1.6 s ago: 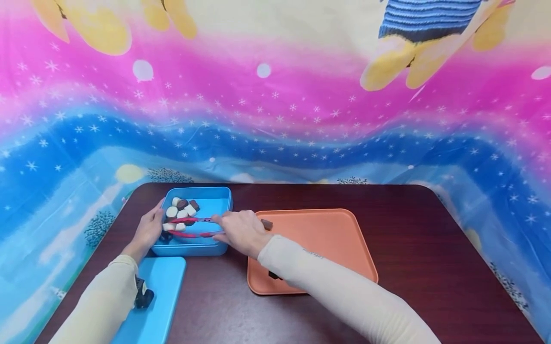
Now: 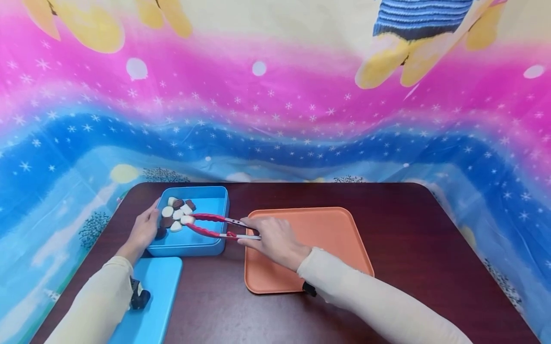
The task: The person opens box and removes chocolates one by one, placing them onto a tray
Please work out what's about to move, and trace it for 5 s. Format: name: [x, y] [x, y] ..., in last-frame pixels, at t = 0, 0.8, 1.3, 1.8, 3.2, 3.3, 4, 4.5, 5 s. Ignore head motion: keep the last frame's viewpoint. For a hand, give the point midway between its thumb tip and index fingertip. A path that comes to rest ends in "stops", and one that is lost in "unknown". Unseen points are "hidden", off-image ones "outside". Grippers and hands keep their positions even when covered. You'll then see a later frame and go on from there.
red kitchen tongs: [221, 227] [251, 230] [270, 233] [291, 234] [311, 233] [312, 233] [315, 230] [317, 226] [313, 222]
small white chocolate: [187, 220] [215, 219] [235, 220] [256, 219] [279, 220] [280, 220] [283, 217] stops
right hand: [240, 233] [267, 235] [287, 239] [308, 240] [327, 241] [327, 240] [329, 238] [331, 235] [327, 232]

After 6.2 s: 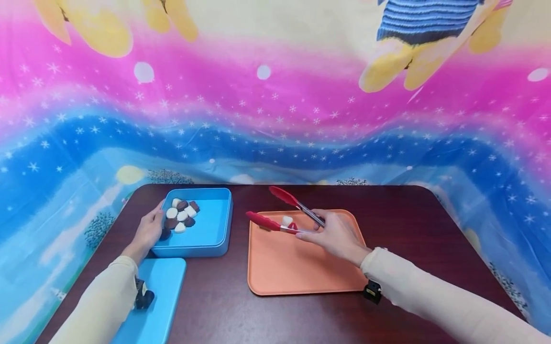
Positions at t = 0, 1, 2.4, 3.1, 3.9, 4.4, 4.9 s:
red kitchen tongs: [291, 218] [254, 219] [214, 223] [202, 227] [191, 232] [191, 230] [195, 227]
right hand: [304, 224] [268, 227] [226, 226] [211, 230] [203, 236] [205, 235] [210, 231]

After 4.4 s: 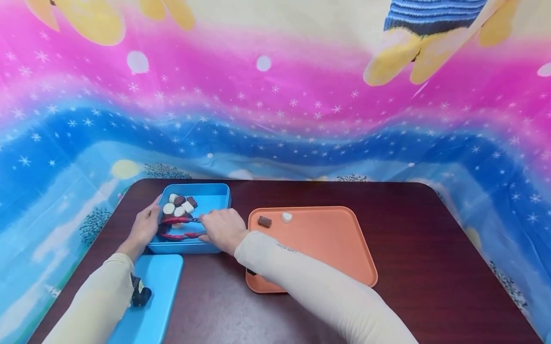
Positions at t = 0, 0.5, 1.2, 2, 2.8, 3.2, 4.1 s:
red kitchen tongs: [189, 227] [193, 224] [206, 221] [224, 225] [258, 230] [277, 235] [328, 237]
round dark chocolate: [164, 228] [167, 222] [175, 217] [188, 219] [223, 221] [242, 224] [294, 223]
right hand: [203, 233] [208, 228] [220, 227] [240, 233] [277, 239] [294, 242] [344, 245]

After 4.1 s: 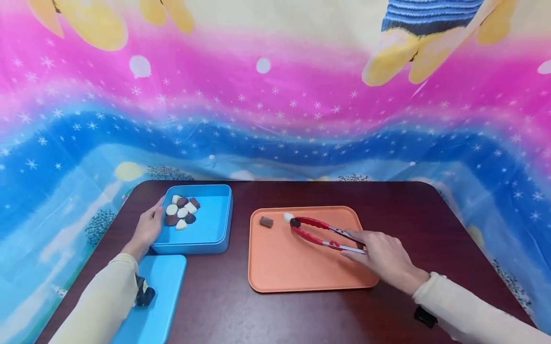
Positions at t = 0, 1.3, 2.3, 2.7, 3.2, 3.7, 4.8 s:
red kitchen tongs: [329, 236] [326, 225] [275, 225] [263, 224] [250, 223] [234, 223] [212, 222]
right hand: [345, 244] [341, 231] [291, 239] [280, 239] [263, 233] [248, 233] [222, 226]

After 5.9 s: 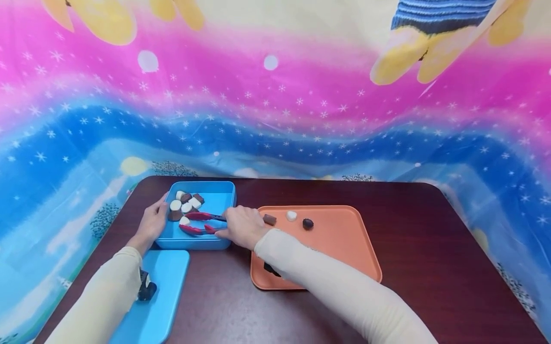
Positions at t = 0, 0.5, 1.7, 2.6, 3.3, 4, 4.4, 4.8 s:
red kitchen tongs: [211, 224] [209, 223] [231, 222] [259, 235] [282, 245] [301, 247] [312, 250] [320, 249]
triangular white chocolate: [184, 221] [183, 220] [198, 211] [225, 222] [247, 231] [266, 233] [277, 236] [286, 236]
right hand: [223, 232] [221, 230] [248, 232] [275, 244] [300, 252] [318, 254] [326, 258] [336, 258]

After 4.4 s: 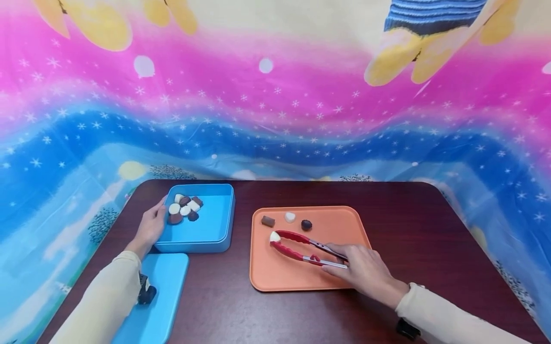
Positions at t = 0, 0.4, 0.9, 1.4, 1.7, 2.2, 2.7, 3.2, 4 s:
red kitchen tongs: [310, 250] [319, 250] [319, 249] [320, 250] [320, 250] [318, 247] [314, 238] [303, 238] [275, 223]
triangular white chocolate: [275, 237] [284, 237] stops
right hand: [324, 258] [334, 258] [335, 257] [336, 258] [336, 257] [336, 255] [332, 250] [319, 245] [291, 236]

